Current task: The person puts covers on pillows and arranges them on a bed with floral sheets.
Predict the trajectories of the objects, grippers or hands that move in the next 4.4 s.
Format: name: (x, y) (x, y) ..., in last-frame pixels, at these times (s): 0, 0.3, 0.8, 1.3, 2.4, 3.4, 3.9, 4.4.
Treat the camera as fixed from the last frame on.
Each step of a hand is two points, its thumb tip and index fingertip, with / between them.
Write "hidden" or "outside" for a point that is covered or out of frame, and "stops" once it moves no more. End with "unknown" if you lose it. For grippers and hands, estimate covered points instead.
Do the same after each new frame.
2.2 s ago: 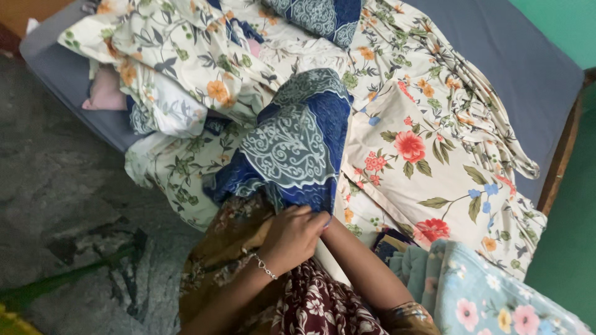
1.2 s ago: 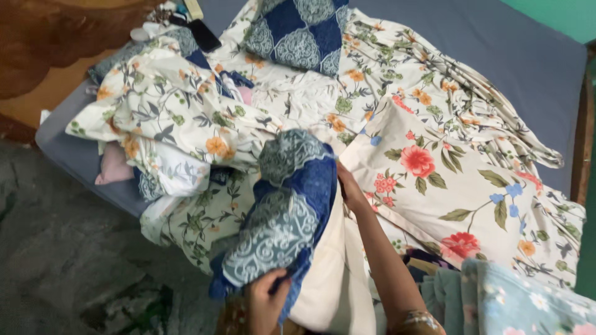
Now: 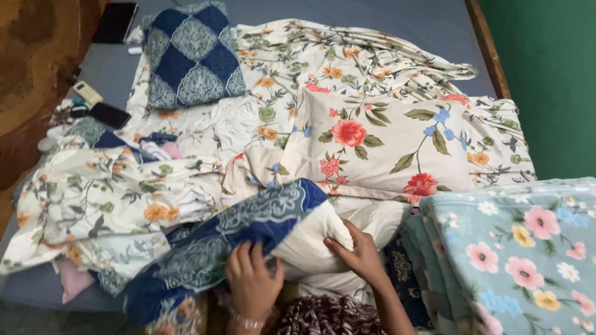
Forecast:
blue patterned cushion cover: (219, 247) (248, 225) (244, 235) (269, 242) (388, 169) (299, 207) (295, 179) (222, 225)
plain cream pillow: (331, 242) (335, 239) (342, 249) (360, 238) (400, 279) (324, 284) (325, 287) (308, 292)
left hand: (276, 258)/(257, 242) (288, 214)/(279, 201) (304, 209)/(301, 210) (349, 254)/(341, 258) (292, 250)/(289, 237) (272, 276)/(258, 257) (273, 290)/(261, 270) (247, 310)/(240, 296)
right hand: (328, 243)/(331, 226) (325, 239)/(329, 224) (312, 249)/(321, 225) (322, 252)/(318, 242) (541, 207)/(513, 179) (319, 214)/(309, 220) (251, 172)/(244, 160) (312, 231)/(317, 223)

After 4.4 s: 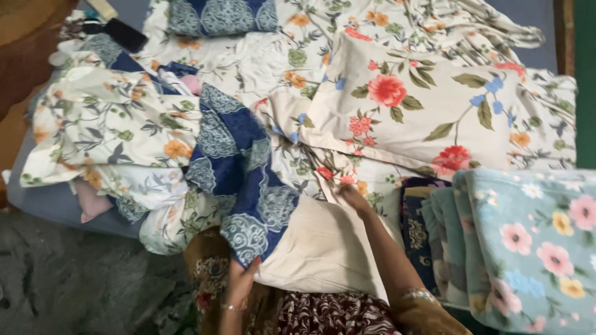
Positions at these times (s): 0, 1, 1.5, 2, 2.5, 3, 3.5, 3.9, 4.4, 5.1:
blue patterned cushion cover: (240, 172) (310, 164) (304, 177) (305, 170) (350, 114) (371, 103) (345, 154) (333, 161) (340, 134) (331, 162)
plain cream pillow: (321, 247) (364, 245) (367, 245) (382, 231) (375, 204) (341, 189) (351, 220) (337, 224) (327, 212) (329, 222)
left hand: (261, 257)/(255, 243) (270, 261)/(266, 249) (341, 208)/(343, 178) (392, 173)/(394, 162) (318, 194)/(315, 171) (300, 134)/(299, 100) (275, 187)/(273, 180) (281, 186)/(281, 179) (322, 189)/(324, 181) (347, 260)/(344, 254)
right hand: (331, 188)/(335, 180) (402, 174)/(399, 162) (381, 188)/(388, 179) (375, 180)/(385, 175) (415, 148)/(412, 142) (438, 170)/(445, 150) (438, 183)/(427, 176) (354, 210)/(353, 202) (322, 181)/(325, 174) (315, 178)/(321, 165)

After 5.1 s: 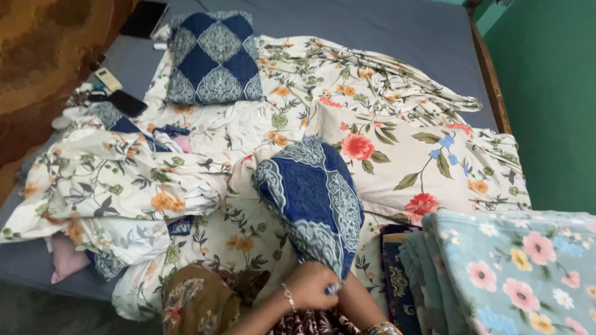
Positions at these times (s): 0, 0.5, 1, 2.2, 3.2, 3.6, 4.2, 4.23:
blue patterned cushion cover: (310, 200) (264, 209) (240, 247) (289, 227) (255, 203) (255, 220) (256, 232) (256, 232)
plain cream pillow: (312, 261) (307, 269) (310, 274) (304, 279) (341, 263) (332, 281) (319, 300) (319, 302)
left hand: (331, 294)/(327, 288) (272, 277)/(271, 272) (291, 291)/(286, 285) (256, 283)/(251, 269) (293, 331)/(302, 329) (273, 270)/(269, 262) (255, 305)/(258, 300) (255, 307)/(257, 302)
right hand: (296, 218)/(301, 205) (319, 242)/(333, 221) (299, 236)/(287, 226) (350, 246)/(347, 238) (282, 268)/(287, 264) (273, 291)/(277, 283) (314, 257)/(314, 255) (314, 258)/(316, 254)

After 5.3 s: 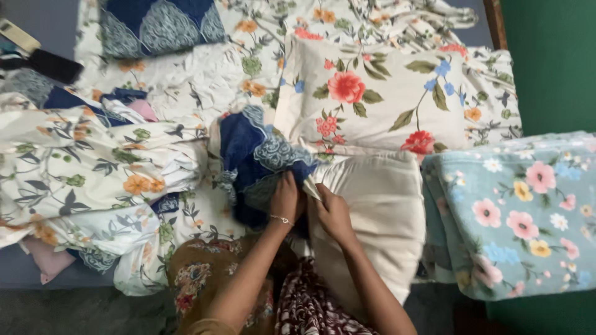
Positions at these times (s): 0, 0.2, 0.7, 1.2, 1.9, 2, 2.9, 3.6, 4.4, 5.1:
blue patterned cushion cover: (261, 163) (288, 122) (280, 143) (271, 144) (312, 139) (328, 139) (367, 156) (329, 155) (255, 162) (201, 174)
plain cream pillow: (368, 223) (365, 205) (295, 242) (287, 238) (289, 230) (302, 233) (325, 257) (298, 251) (265, 239) (274, 255)
left hand: (293, 187)/(288, 171) (299, 163)/(302, 155) (293, 221)/(295, 211) (289, 197)/(297, 187) (323, 219)/(331, 212) (318, 222)/(325, 212) (255, 220)/(259, 207) (216, 182)/(215, 173) (198, 181)/(205, 177) (250, 206)/(250, 206)
right hand: (319, 202)/(319, 188) (317, 198)/(321, 181) (311, 231)/(304, 217) (303, 214)/(306, 201) (303, 212)/(301, 199) (304, 210)/(304, 196) (435, 203)/(425, 190) (432, 217)/(420, 191) (337, 219)/(343, 213) (252, 231)/(256, 229)

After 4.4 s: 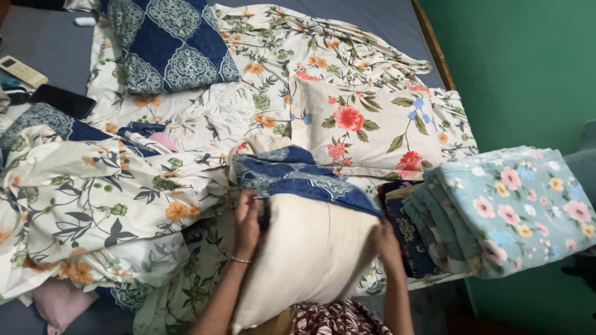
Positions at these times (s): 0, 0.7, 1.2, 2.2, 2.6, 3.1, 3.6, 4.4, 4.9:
blue patterned cushion cover: (300, 179) (269, 189) (248, 204) (302, 189) (296, 188) (318, 156) (303, 152) (267, 198) (268, 200)
plain cream pillow: (307, 253) (320, 267) (322, 264) (352, 256) (355, 257) (386, 247) (322, 248) (305, 280) (305, 280)
left hand: (256, 199)/(258, 195) (322, 212)/(318, 214) (337, 243)/(328, 235) (366, 231)/(362, 239) (373, 223)/(367, 226) (313, 225)/(311, 221) (266, 180)/(269, 170) (294, 251)/(290, 244) (290, 257)/(286, 252)
right hand: (376, 224)/(376, 219) (310, 242)/(310, 240) (316, 232)/(317, 229) (357, 224)/(352, 220) (365, 209)/(357, 207) (409, 184)/(399, 169) (388, 217)/(382, 206) (470, 245)/(380, 199) (300, 216)/(319, 175)

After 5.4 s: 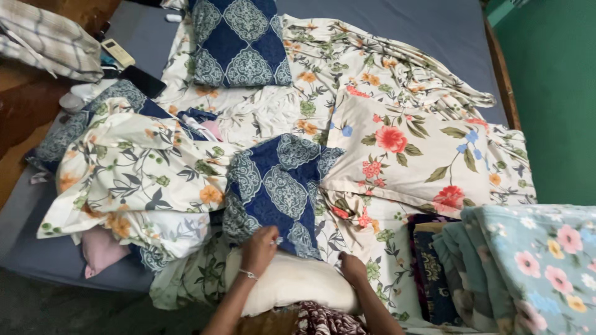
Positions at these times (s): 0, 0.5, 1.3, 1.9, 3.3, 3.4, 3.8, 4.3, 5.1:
blue patterned cushion cover: (277, 194) (269, 196) (274, 208) (277, 194) (274, 189) (282, 175) (312, 170) (327, 172) (276, 190)
plain cream pillow: (293, 281) (279, 283) (286, 287) (291, 275) (297, 267) (311, 266) (338, 276) (339, 283) (312, 286)
left hand: (273, 242)/(274, 237) (280, 246)/(277, 245) (240, 254)/(233, 246) (236, 235)/(234, 228) (247, 224)/(245, 208) (275, 217)/(277, 201) (313, 228)/(315, 209) (305, 244)/(301, 230) (295, 238)/(304, 228)
right hand: (338, 261)/(336, 255) (284, 256)/(283, 240) (325, 273)/(332, 257) (355, 244)/(349, 240) (316, 245)/(314, 242) (304, 236)/(304, 215) (339, 227)/(327, 202) (367, 219)/(362, 218) (328, 249)/(328, 215)

